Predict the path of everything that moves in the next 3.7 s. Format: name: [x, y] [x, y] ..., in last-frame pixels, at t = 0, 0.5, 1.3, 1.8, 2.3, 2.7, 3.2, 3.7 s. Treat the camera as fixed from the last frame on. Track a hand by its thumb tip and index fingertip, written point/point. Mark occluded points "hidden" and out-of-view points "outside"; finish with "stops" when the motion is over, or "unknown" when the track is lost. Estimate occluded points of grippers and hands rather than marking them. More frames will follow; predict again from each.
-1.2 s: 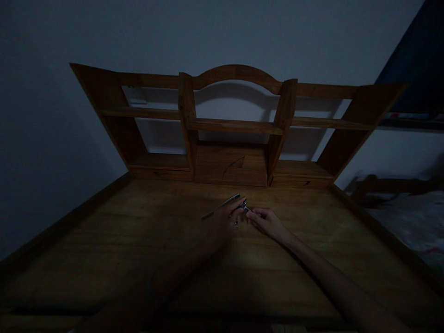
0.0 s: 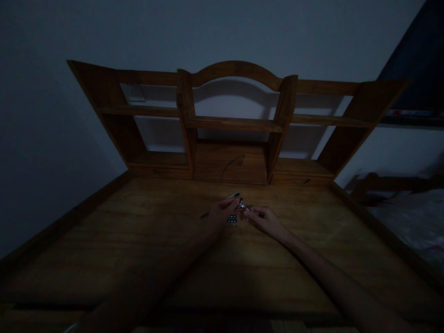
small metal tool with a dark handle: [245, 207] [251, 198] [248, 201] [249, 201] [249, 206] [250, 201] [252, 200] [249, 203]
left hand: [239, 201]/[241, 202] [230, 202]/[237, 198] [234, 200]/[239, 199] [230, 196]/[236, 199] [238, 199]/[240, 205] [227, 192]/[242, 206] [229, 198]/[231, 194] [223, 202]/[228, 198]
right hand: [247, 213]/[248, 221] [256, 202]/[254, 206] [253, 206]/[252, 207] [253, 206]/[252, 205] [252, 211]/[249, 208] [253, 207]/[250, 209] [255, 206]/[252, 203] [255, 207]/[254, 205]

